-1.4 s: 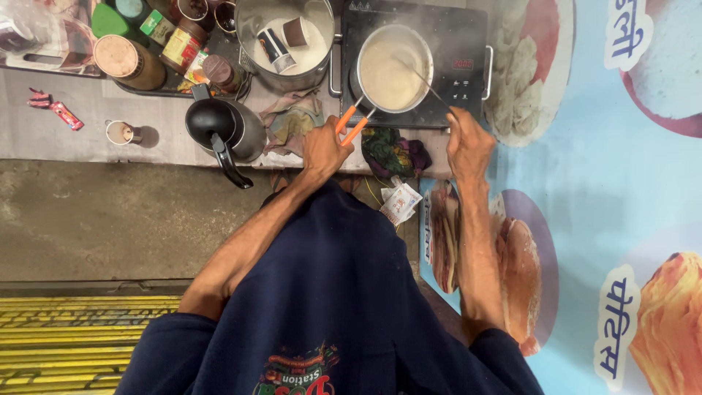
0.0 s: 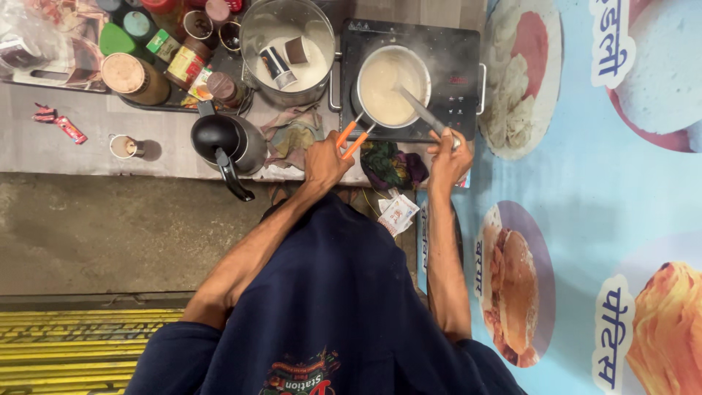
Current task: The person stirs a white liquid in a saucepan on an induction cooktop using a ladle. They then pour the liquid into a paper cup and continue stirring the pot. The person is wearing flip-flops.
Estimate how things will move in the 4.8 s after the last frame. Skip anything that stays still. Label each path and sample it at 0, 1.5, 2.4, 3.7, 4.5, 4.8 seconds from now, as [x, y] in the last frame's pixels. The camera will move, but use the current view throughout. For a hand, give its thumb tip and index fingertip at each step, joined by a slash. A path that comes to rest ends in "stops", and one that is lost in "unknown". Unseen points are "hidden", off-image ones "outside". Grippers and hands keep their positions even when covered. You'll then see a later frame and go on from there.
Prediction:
left hand: [349, 156]/[340, 146] [365, 140]/[343, 97] [353, 152]/[335, 126] [348, 172]/[331, 152] stops

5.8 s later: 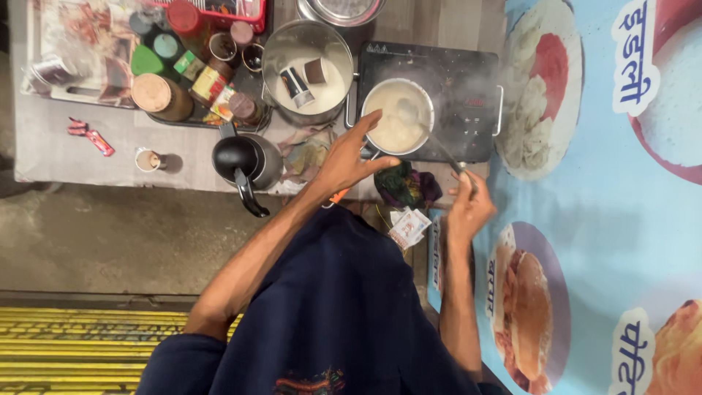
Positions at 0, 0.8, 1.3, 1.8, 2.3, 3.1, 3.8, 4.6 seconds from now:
steel ladle: [434, 139] [446, 143] [444, 137] [442, 137] [430, 133] [465, 136] [414, 140] [400, 131]
left hand: [388, 166]/[370, 118] [356, 183]/[342, 156] [357, 182]/[344, 158] [356, 184]/[343, 159] [356, 183]/[343, 158] [362, 186]/[348, 162] [363, 188]/[344, 165] [148, 173]/[123, 174]
right hand: [465, 180]/[464, 172] [468, 187]/[469, 176] [465, 142]/[465, 141] [473, 181]/[472, 176] [455, 162]/[454, 157] [498, 192]/[497, 185] [429, 181]/[429, 165] [409, 182]/[424, 160]

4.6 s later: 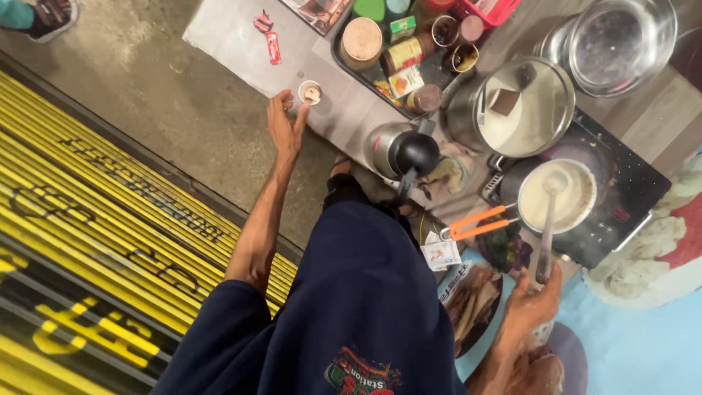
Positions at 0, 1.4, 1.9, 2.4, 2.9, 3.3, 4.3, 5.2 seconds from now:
steel ladle: [548, 225] [647, 361] stops
red coffee sachet: [273, 47] [291, 59] [360, 116] [472, 235] [502, 275] [508, 289] hidden hidden
left hand: [302, 107]/[282, 95] [291, 65]/[280, 64] [353, 131]/[351, 132] [462, 236]/[459, 230] [493, 278]/[490, 268] [515, 299]/[513, 291] outside outside
right hand: [522, 271]/[554, 265] [491, 227]/[509, 222] [396, 157]/[408, 132] [484, 227]/[476, 221] [492, 269]/[489, 256] [507, 281]/[500, 275] outside outside

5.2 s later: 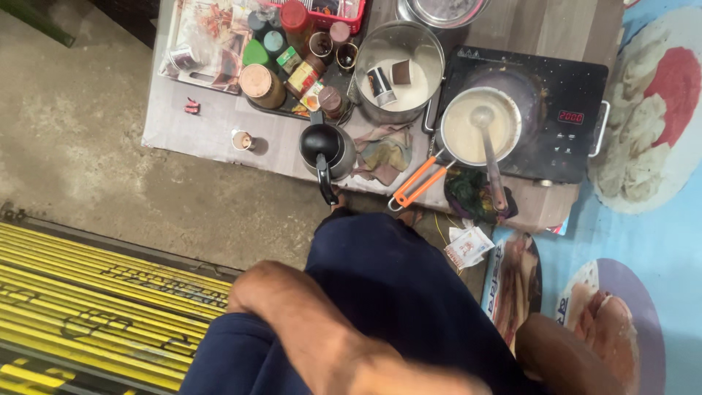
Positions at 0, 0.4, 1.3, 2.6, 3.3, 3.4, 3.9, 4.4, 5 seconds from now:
steel ladle: [490, 159] [490, 159] [490, 159] [490, 159] [490, 159] [490, 159] [490, 159] [490, 159] [470, 125]
red coffee sachet: hidden hidden hidden [471, 129] [471, 127] [468, 129] [466, 130] [459, 111] [255, 134]
left hand: outside/[454, 389] [428, 328]/[408, 318] [359, 253]/[354, 243] [459, 131]/[470, 123] [463, 131]/[471, 123] [462, 130]/[471, 124] [466, 133]/[466, 127] [461, 115]/[458, 107] [251, 124]/[222, 113]
right hand: [451, 316]/[451, 310] [451, 315]/[456, 317] [370, 241]/[369, 260] [479, 129]/[481, 128] [474, 125]/[477, 127] [473, 126]/[478, 129] [475, 129]/[477, 128] [489, 168]/[514, 158] [498, 177]/[498, 172]

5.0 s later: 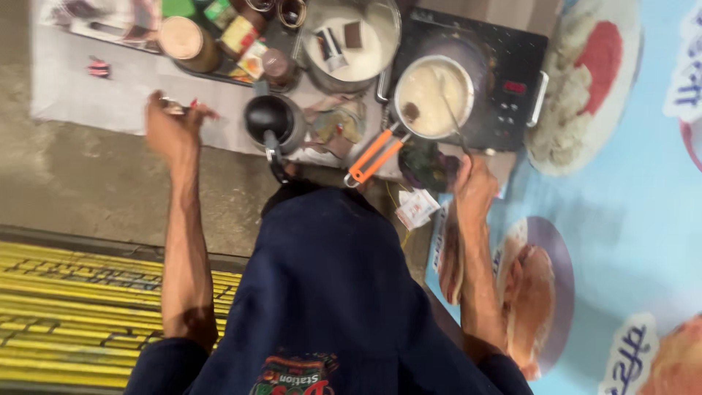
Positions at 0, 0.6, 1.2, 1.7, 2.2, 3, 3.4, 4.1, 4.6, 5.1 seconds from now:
steel ladle: [452, 115] [465, 146] [465, 121] [471, 131] [482, 122] [504, 138] [464, 127] [504, 135] [483, 131] [488, 134]
saucepan with orange handle: [434, 98] [454, 102] [446, 97] stops
red coffee sachet: [204, 111] [234, 139] stops
left hand: [198, 101]/[161, 87] [401, 167]/[393, 138] [394, 170]/[382, 146] [397, 172]/[384, 149] [390, 168]/[380, 148] [390, 169]/[382, 147] stops
right hand: [468, 160]/[468, 154] [490, 187]/[481, 185] [489, 159]/[483, 154] [496, 187]/[491, 181] [507, 148]/[507, 149] [528, 207]/[520, 199] [497, 159]/[488, 159] [531, 191]/[525, 182] [520, 143]/[514, 148] [520, 186]/[511, 184]

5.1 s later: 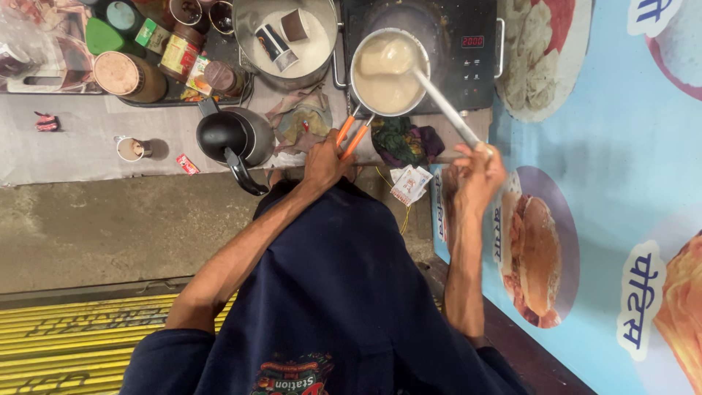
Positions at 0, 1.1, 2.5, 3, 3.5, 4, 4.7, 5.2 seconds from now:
steel ladle: [438, 99] [445, 100] [437, 101] [417, 109] [455, 95] [435, 95] [466, 103] [422, 101]
right hand: [479, 144]/[471, 144] [483, 155]/[476, 151] [478, 142]/[469, 139] [455, 134]/[447, 132] [492, 152]/[484, 144] [462, 103]/[466, 112] [504, 165]/[496, 160] [450, 125]/[443, 124]

